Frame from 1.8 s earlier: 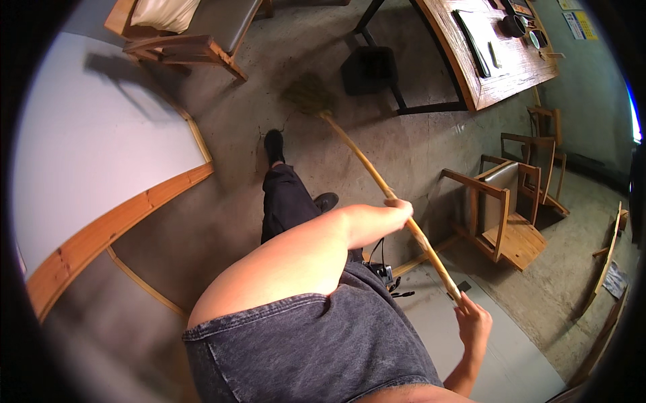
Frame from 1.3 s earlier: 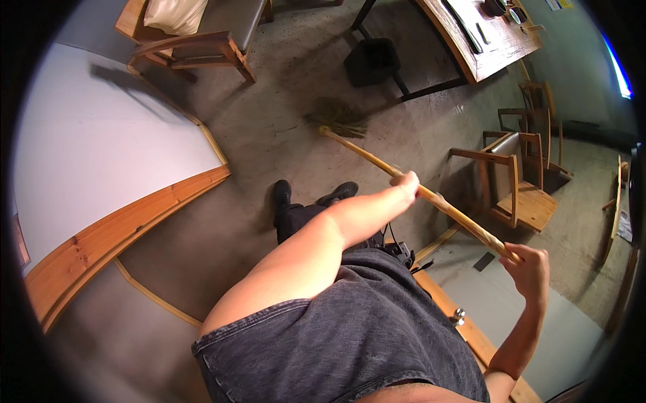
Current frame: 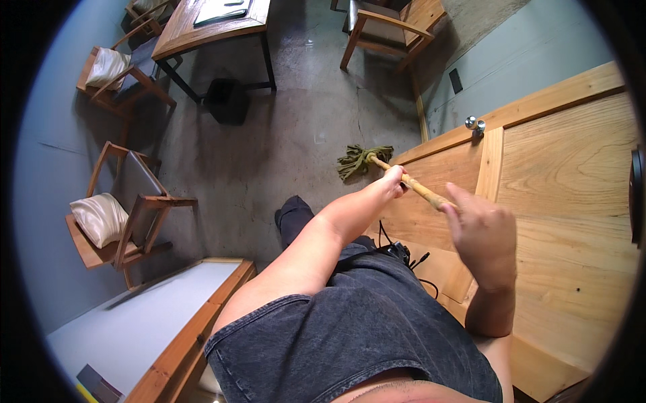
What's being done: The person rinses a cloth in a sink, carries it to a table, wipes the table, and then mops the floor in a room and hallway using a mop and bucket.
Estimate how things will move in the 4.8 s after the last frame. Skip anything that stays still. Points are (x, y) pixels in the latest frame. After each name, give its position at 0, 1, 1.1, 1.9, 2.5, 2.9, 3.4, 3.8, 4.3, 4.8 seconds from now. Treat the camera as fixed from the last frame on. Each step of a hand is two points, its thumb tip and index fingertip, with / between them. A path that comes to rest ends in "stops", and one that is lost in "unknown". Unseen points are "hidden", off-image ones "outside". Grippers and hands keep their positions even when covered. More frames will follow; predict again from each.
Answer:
string mop with bamboo handle: (400, 176) (208, 132) (207, 131) (345, 41) (302, 7) (273, 23) (263, 21) (262, 4) outside (287, 6)
left hand: (403, 170)/(402, 171) (221, 149)/(225, 152) (219, 151)/(223, 154) (331, 71)/(340, 69) (235, 97)/(241, 99) (217, 99)/(218, 102) (222, 122)/(225, 125) (218, 135)/(219, 141) (262, 184)/(265, 187) (282, 230)/(281, 234)
right hand: (447, 207)/(452, 185) (259, 99)/(256, 93) (256, 96)/(253, 90) outside outside outside outside outside outside outside

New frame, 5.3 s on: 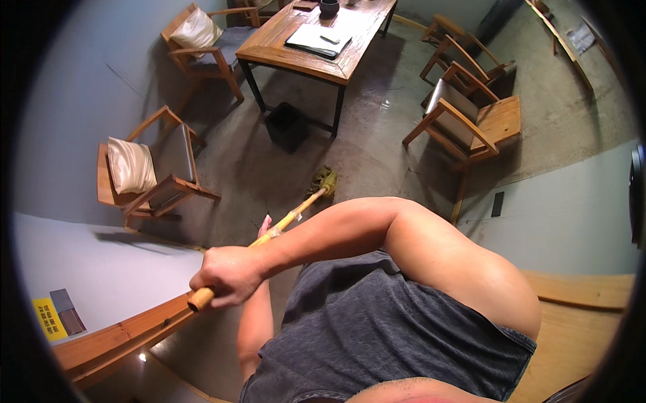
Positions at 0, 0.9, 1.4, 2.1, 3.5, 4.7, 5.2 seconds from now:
string mop with bamboo handle: (285, 222) (301, 202) (330, 158) (333, 109) (356, 134) (276, 248) (275, 352)
left hand: (272, 228)/(276, 218) (293, 203)/(290, 201) (316, 183)/(313, 184) (317, 153)/(315, 155) (344, 156)/(342, 157) (275, 227)/(272, 230) (275, 319)/(275, 323)
right hand: (211, 307)/(213, 293) (325, 180)/(321, 171) (379, 109)/(376, 116) (360, 63)/(363, 71) (407, 109)/(402, 121) (312, 229)/(312, 214) (246, 374)/(251, 361)

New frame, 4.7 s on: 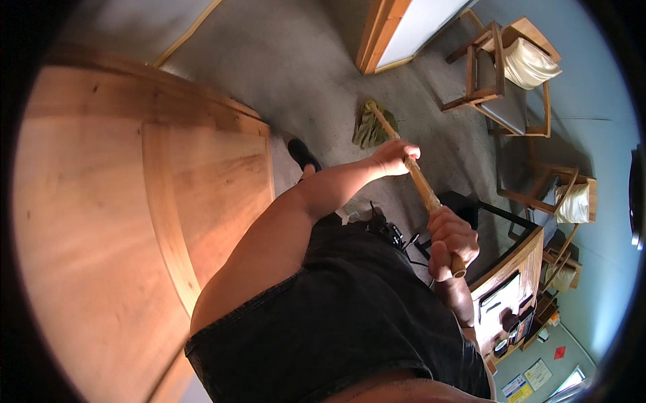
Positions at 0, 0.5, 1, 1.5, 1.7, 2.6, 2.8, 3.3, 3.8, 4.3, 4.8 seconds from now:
string mop with bamboo handle: (408, 159) (299, 60) outside outside outside hidden hidden hidden hidden (108, 14) (77, 50)
left hand: (410, 162)/(411, 158) (324, 86)/(321, 83) (311, 20)/(311, 12) outside outside outside outside unknown
right hand: (433, 241)/(441, 249) (333, 12)/(344, 33) outside outside outside unknown

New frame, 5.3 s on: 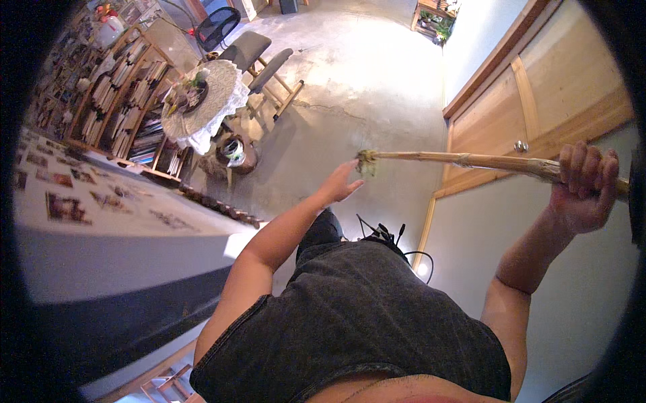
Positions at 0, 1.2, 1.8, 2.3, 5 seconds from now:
string mop with bamboo handle: (464, 159) outside outside outside outside
left hand: (361, 182)/(354, 161) (310, 13)/(303, 12) (264, 36)/(263, 41) (257, 41)/(258, 41) outside
right hand: (611, 161)/(598, 186) outside outside outside outside

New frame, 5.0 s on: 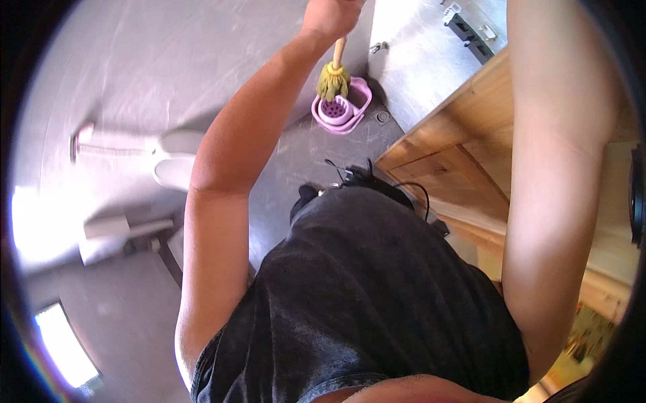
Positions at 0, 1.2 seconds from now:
string mop with bamboo handle: (340, 45) outside

